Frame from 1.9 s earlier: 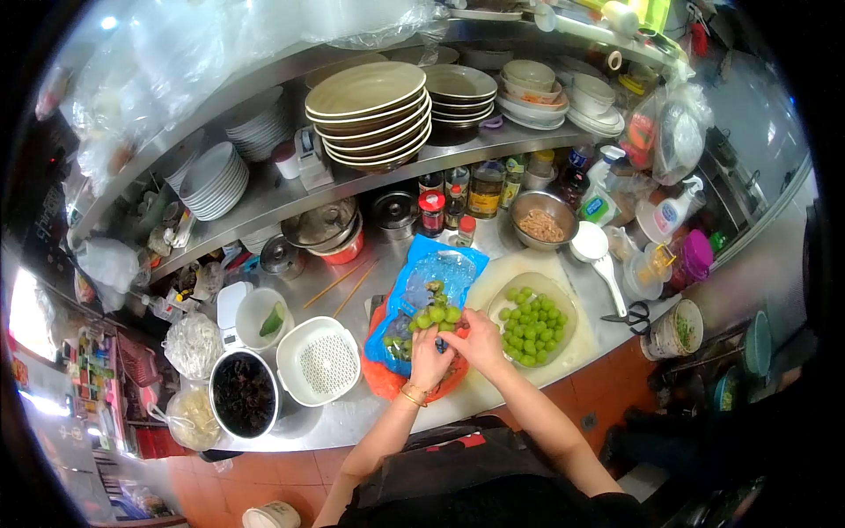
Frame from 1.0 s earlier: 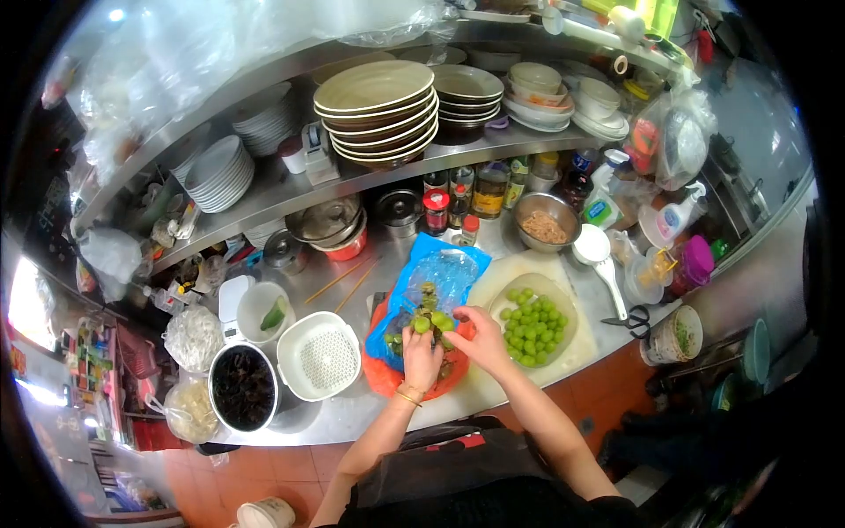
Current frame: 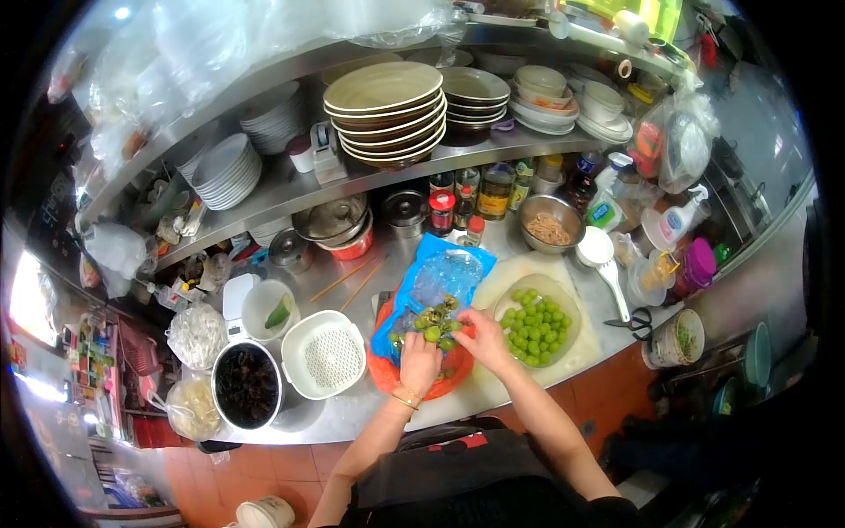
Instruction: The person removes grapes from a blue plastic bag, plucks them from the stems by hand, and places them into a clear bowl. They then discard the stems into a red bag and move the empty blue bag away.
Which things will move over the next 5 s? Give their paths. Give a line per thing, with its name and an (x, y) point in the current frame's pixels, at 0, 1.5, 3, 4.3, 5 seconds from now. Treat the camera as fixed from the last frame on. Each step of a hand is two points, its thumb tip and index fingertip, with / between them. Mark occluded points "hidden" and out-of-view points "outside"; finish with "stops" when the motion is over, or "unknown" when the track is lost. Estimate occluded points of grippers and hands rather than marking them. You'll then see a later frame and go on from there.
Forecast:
green grape bunch on its stem: (434, 323) (441, 335) (419, 338) (442, 342) (442, 349)
left hand: (437, 351)/(435, 340) (437, 351)/(447, 339) (415, 347)/(421, 340) (438, 326)/(445, 329) (399, 313)/(395, 303)
right hand: (457, 333)/(463, 322) (464, 332)/(465, 316) (456, 353)/(457, 344) (459, 336)/(458, 321) (483, 327)/(482, 312)

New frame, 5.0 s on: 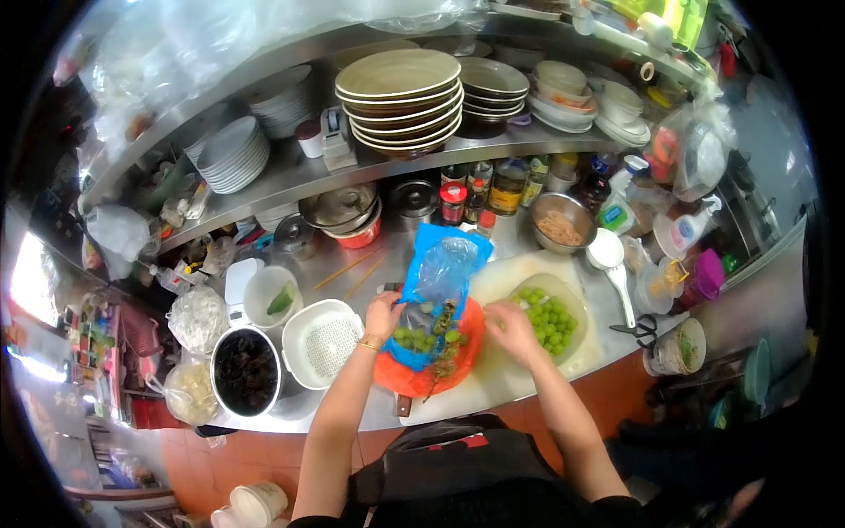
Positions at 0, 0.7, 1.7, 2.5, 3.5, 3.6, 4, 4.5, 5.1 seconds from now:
blue plastic bag: (436, 288) (402, 244) (423, 311) (381, 328) (416, 268) (425, 266) (444, 266) (447, 262) (434, 271)
red plastic bag: (430, 362) (430, 362) (430, 362) (430, 362) (430, 362) (430, 362) (424, 341) (424, 331) (421, 331)
green grape bunch on its stem: (446, 346) (440, 350) (431, 358) (431, 358) (431, 358) (431, 358) (431, 358) (431, 358) (429, 340)
left hand: (404, 306)/(400, 296) (383, 309)/(382, 300) (365, 385)/(360, 378) (329, 360)/(327, 347) (335, 271)/(336, 267) (349, 272)/(346, 265) (399, 320)/(403, 307) (389, 330)/(384, 315) (408, 373)/(378, 347)
right hand: (489, 325)/(488, 311) (438, 324)/(449, 292) (397, 354)/(395, 341) (436, 336)/(435, 300) (486, 278)/(487, 254) (488, 273)/(490, 253) (454, 313)/(443, 302) (467, 293)/(463, 274) (452, 299)/(455, 293)

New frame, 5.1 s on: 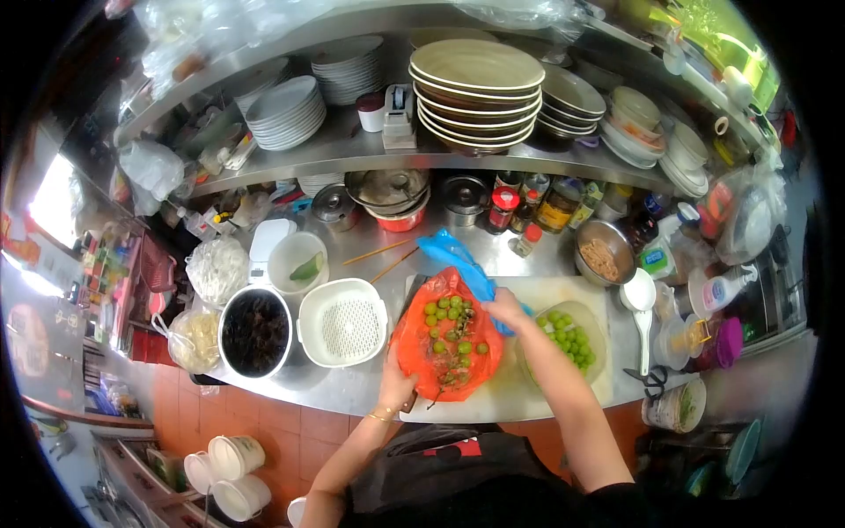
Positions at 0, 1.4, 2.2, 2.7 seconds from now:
blue plastic bag: (470, 275) (431, 320) (394, 309) (121, 373)
red plastic bag: (446, 337) (450, 355) (397, 399) (157, 416)
left hand: (421, 371)/(397, 339) (433, 344)/(433, 335) (399, 360)/(401, 337) (142, 406)/(134, 389)
right hand: (481, 306)/(485, 300) (461, 393)/(474, 351) (466, 375)/(455, 334) (376, 350)/(374, 343)

